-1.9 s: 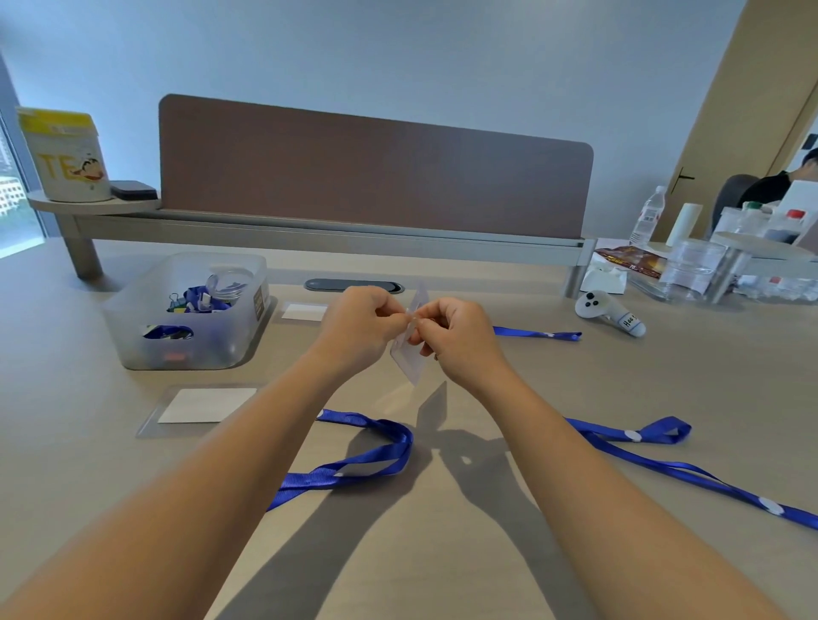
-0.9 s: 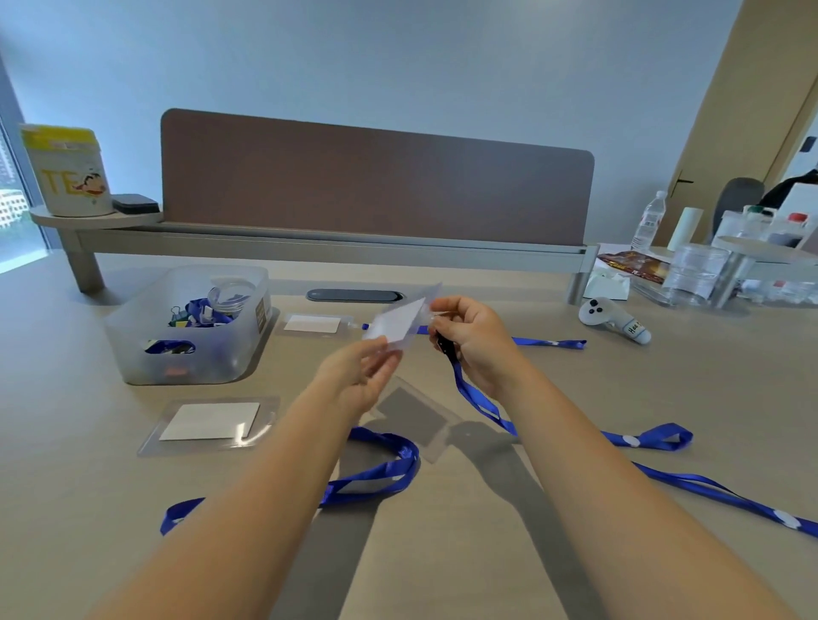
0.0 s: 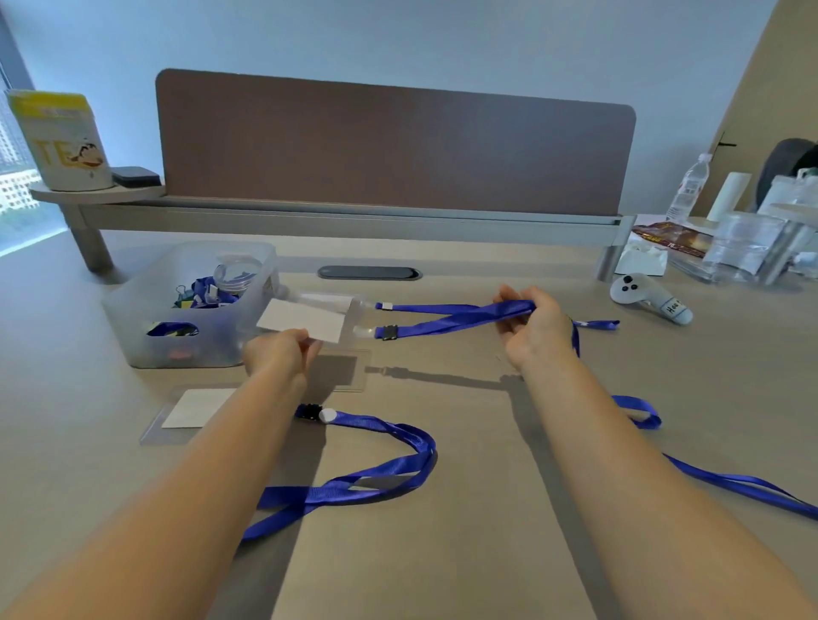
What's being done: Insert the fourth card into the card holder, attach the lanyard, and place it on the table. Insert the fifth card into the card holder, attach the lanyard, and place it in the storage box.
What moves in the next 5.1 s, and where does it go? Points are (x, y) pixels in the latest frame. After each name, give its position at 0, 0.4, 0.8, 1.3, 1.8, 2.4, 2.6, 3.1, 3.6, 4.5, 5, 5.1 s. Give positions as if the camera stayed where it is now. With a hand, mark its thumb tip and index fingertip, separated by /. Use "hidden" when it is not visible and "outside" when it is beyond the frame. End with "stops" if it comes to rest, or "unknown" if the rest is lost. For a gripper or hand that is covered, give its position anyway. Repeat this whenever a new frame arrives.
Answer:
clear card holder with white card: (307, 320) (316, 312) (319, 322) (322, 334) stops
blue lanyard with black buckle: (505, 311) (546, 293) (514, 311) (472, 334) (524, 334) stops
clear card holder with white card: (196, 410) (196, 410) (196, 410) (196, 410) (236, 416) (242, 362) (248, 358) (240, 366) (312, 364) (278, 377) stops
blue lanyard with black buckle: (390, 476) (390, 476) (390, 476) (390, 476) (345, 490) (311, 536) (316, 568) (326, 565) (299, 560) (309, 565) (279, 560) (269, 553)
left hand: (310, 333)/(303, 327) (319, 317)/(310, 319) unknown
right hand: (521, 288)/(515, 288) (570, 265)/(554, 261) unknown

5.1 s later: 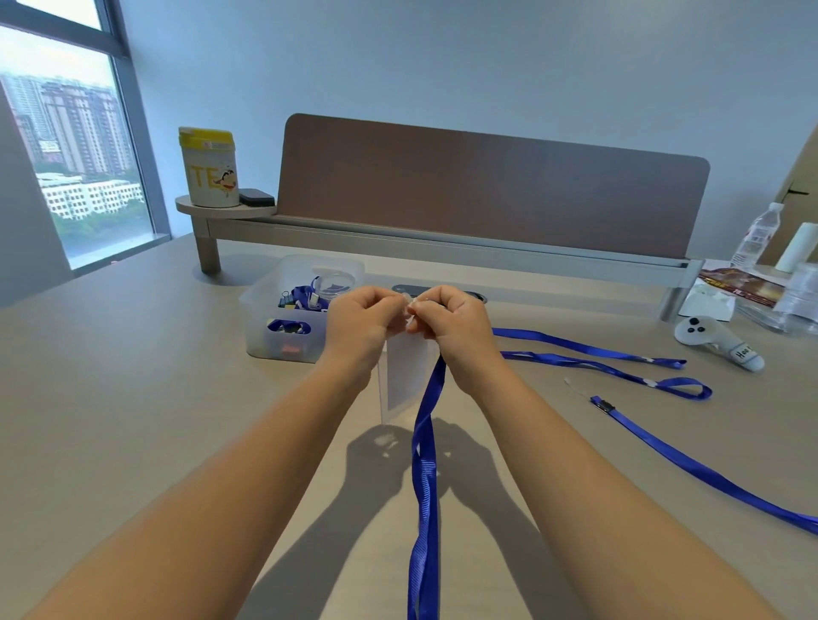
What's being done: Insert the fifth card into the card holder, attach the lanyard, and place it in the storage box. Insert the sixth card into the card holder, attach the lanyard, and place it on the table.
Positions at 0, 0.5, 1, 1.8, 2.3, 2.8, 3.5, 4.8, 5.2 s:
clear card holder with white card: (405, 372) (405, 326) (409, 301) (388, 332) (395, 356) (314, 319) (227, 267) (482, 357) (494, 341)
blue lanyard with black buckle: (427, 499) (438, 496) (468, 490) (489, 433) (500, 464) (426, 369) (301, 284) (310, 301) (310, 301)
blue lanyard with black buckle: (714, 478) (714, 478) (714, 478) (714, 478) (714, 478) (714, 478) hidden (808, 497) outside
left hand: (398, 291)/(408, 298) (403, 323)/(411, 307) (388, 324)/(388, 314) (377, 324)/(377, 317) (388, 347)/(385, 338) (301, 300)/(299, 293) (209, 249)/(210, 246) (475, 350)/(475, 352) (485, 334)/(493, 323)
right hand: (413, 298)/(406, 312) (428, 292)/(428, 298) (450, 309)/(443, 321) (470, 340)/(464, 336) (488, 436)/(479, 427) (417, 310)/(411, 305) (323, 250)/(321, 248) (577, 402)/(589, 410) (576, 384)/(567, 366)

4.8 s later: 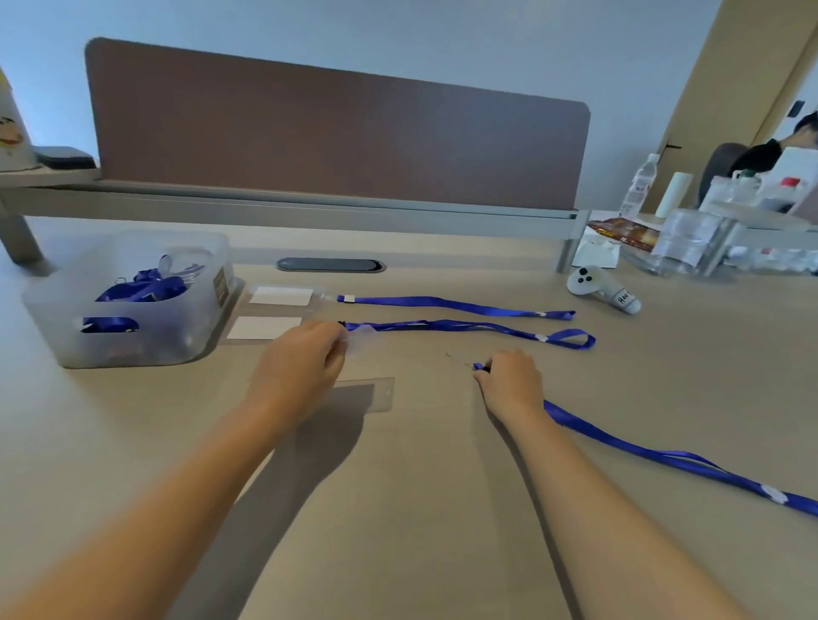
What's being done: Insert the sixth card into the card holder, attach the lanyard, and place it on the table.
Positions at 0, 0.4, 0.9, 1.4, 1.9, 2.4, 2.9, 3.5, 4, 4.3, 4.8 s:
clear card holder with white card: (353, 337) (361, 318) (347, 364) (358, 355) (351, 357) (285, 288) (342, 334) (338, 364) (339, 352) (330, 320) (285, 286)
blue lanyard with black buckle: (658, 456) (654, 474) (512, 477) (480, 499) (465, 509) (462, 503) (466, 498) (455, 471) (437, 457) (454, 478) (478, 473)
left hand: (341, 331)/(345, 332) (346, 312)/(358, 297) (328, 305)/(336, 310) (343, 317)/(352, 292) (339, 308)/(347, 273) (321, 366)/(338, 325) (342, 294)/(360, 303) (340, 297)/(343, 300) (336, 299)/(338, 309) (296, 300)/(319, 375) (300, 303)/(294, 292)
right hand: (469, 370)/(483, 375) (460, 353)/(452, 334) (413, 308)/(413, 301) (375, 308)/(371, 327) (360, 302)/(355, 319) (360, 300)/(352, 327) (351, 304)/(337, 322) (330, 308)/(323, 319) (333, 307)/(321, 316) (345, 277)/(332, 284) (356, 348)/(360, 327)

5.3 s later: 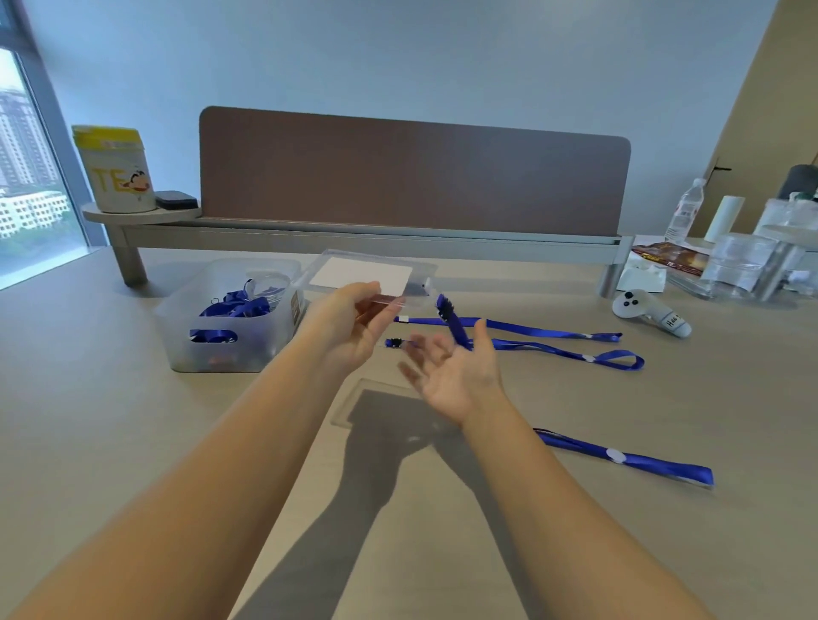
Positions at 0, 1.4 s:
clear card holder with white card: (363, 279) (322, 386)
blue lanyard with black buckle: (547, 438) (531, 378)
left hand: (382, 285)/(386, 289) (325, 388)/(316, 406)
right hand: (469, 319)/(424, 327) (571, 381)/(579, 380)

